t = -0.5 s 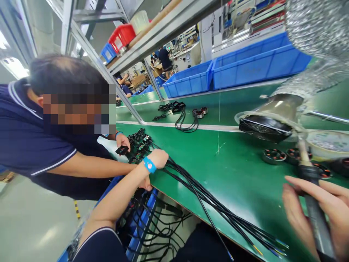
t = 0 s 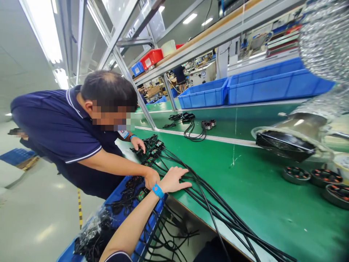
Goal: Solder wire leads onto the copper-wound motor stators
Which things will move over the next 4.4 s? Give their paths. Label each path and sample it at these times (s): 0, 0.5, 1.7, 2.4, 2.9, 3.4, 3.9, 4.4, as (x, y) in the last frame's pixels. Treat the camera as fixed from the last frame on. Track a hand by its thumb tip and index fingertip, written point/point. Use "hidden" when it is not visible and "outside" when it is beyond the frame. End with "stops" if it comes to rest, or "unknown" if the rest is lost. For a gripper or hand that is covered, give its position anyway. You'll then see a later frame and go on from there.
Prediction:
grey soldering iron: hidden outside hidden outside outside (347, 224) (329, 215) (334, 218)
copper-wound motor stator: hidden hidden outside outside (333, 222) (328, 215) (308, 204) (311, 203)
thin silver solder wire: (235, 131) (235, 131) (235, 131) (235, 131) (235, 131) (242, 114) (255, 116) (252, 118)
left hand: (193, 185)/(190, 172) (218, 206)/(222, 193) outside outside (340, 227)/(311, 209) (244, 164)/(242, 169) (293, 191)/(277, 195) (296, 186)/(280, 197)

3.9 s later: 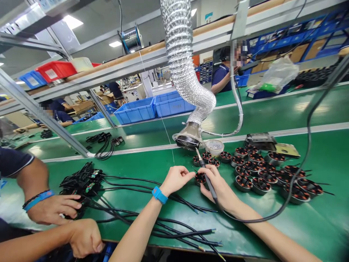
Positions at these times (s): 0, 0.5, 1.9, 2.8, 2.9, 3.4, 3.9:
thin silver solder wire: (165, 127) (162, 129) (167, 137) (165, 128) (167, 128) (169, 128) (170, 129)
left hand: (194, 172)/(190, 179) (195, 169)/(191, 179) (199, 211)/(197, 212) (192, 174)/(189, 175) (191, 173)/(189, 175) (190, 171)/(188, 177) (191, 176)/(189, 181)
right hand: (204, 183)/(198, 173) (203, 182)/(200, 173) (203, 185)/(199, 175) (194, 171)/(196, 168) (193, 171)/(196, 169) (195, 177)/(195, 178) (196, 179)/(195, 174)

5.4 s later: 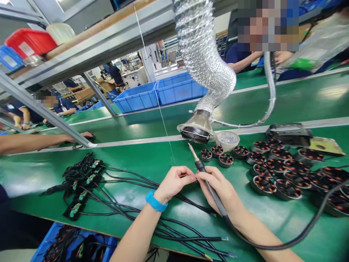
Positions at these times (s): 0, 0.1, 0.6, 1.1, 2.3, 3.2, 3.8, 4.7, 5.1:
grey soldering iron: (210, 186) (213, 184) (244, 179) (242, 179) (243, 179) (206, 176) (210, 177) (220, 178) (240, 192)
left hand: (200, 177)/(196, 180) (198, 174)/(195, 177) (194, 168)/(192, 172) (194, 169)/(192, 172) (194, 168)/(193, 171) (192, 173)/(194, 174) (194, 170)/(192, 174) stops
right hand: (202, 181)/(194, 176) (203, 177)/(197, 171) (221, 169)/(216, 171) (219, 170)/(214, 172) (221, 169)/(216, 170) (198, 170)/(191, 164) (201, 173)/(195, 165) (207, 169)/(203, 162) (220, 179)/(214, 182)

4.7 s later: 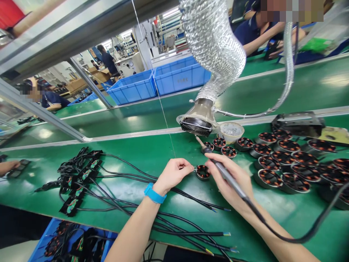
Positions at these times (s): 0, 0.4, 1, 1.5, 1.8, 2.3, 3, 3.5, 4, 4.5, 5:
grey soldering iron: (225, 173) (248, 189) (252, 186) (244, 184) (213, 174) (214, 177) (215, 180) (224, 186) (228, 181) (226, 182) (217, 179)
black cable with circuit board: (136, 168) (135, 167) (135, 167) (135, 168) (135, 167) (130, 168) (129, 167) (132, 168) stops
thin silver solder wire: (165, 120) (165, 121) (165, 120) (165, 120) (166, 120) (165, 112) (163, 111) (166, 119) stops
left hand: (196, 167)/(193, 171) (196, 167)/(193, 171) (196, 167)/(193, 171) (196, 167)/(193, 170) (197, 167)/(194, 170) (202, 174)/(198, 178) (202, 173)/(198, 179) (199, 173)/(198, 177) (199, 175)/(199, 179) stops
right hand: (210, 163)/(206, 156) (225, 175)/(218, 178) (230, 172)/(221, 174) (220, 170)/(213, 166) (203, 167)/(196, 158) unknown

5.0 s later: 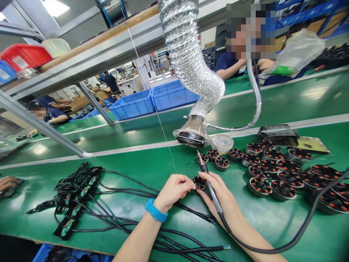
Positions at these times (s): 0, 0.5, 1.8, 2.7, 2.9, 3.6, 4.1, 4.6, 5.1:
grey soldering iron: (212, 189) (252, 221) (243, 211) (205, 189) (209, 188) (216, 190) (215, 194) (214, 193) (210, 198)
copper-wound motor stator: (200, 183) (198, 184) (198, 184) (198, 184) (201, 186) (208, 189) (205, 191) (206, 190) (201, 196)
thin silver solder wire: (164, 134) (164, 134) (164, 135) (165, 135) (167, 133) (171, 125) (163, 129) (162, 129) hidden
left hand: (197, 184)/(195, 190) (196, 186)/(196, 191) (198, 186)/(196, 191) (195, 186)/(194, 191) (188, 183)/(189, 187) (190, 168)/(194, 167) (204, 189)/(197, 192) (202, 192)/(195, 195) (210, 193)/(197, 200)
right hand: (202, 188)/(199, 174) (233, 201)/(224, 204) (226, 194)/(217, 192) (199, 188)/(192, 174) (203, 189)/(195, 178) (209, 193)/(205, 179) (206, 192)/(202, 179) (204, 192)/(202, 179) (204, 205)/(201, 185)

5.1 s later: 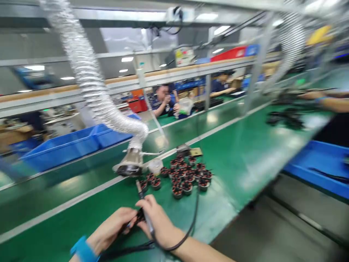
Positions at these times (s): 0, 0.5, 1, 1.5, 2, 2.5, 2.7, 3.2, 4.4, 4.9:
grey soldering iron: (146, 215) (140, 210) (141, 216) (145, 208) (144, 208) (161, 197) (161, 195) (158, 197) (146, 207) (146, 204)
copper-wound motor stator: (139, 217) (139, 215) (139, 214) (139, 212) (137, 212) (119, 192) (118, 186) stops
copper-wound motor stator: (143, 185) (143, 185) (143, 185) (143, 185) (143, 185) (143, 185) (143, 185) (143, 183) (141, 204) (141, 207)
black cable with circuit board: hidden hidden hidden (48, 242) (43, 238) (39, 215) (49, 219) stops
thin silver solder wire: hidden hidden hidden (95, 174) (86, 171) (73, 165) (47, 174) (111, 159) (94, 169) (96, 167)
right hand: (143, 225)/(137, 205) (137, 225)/(131, 208) (138, 227)/(130, 211) (141, 207)/(134, 202) (140, 207)/(133, 203) (154, 191)/(150, 185) (155, 189)/(152, 185) (149, 194)/(149, 187) (136, 209)/(134, 200) (140, 210)/(135, 203)

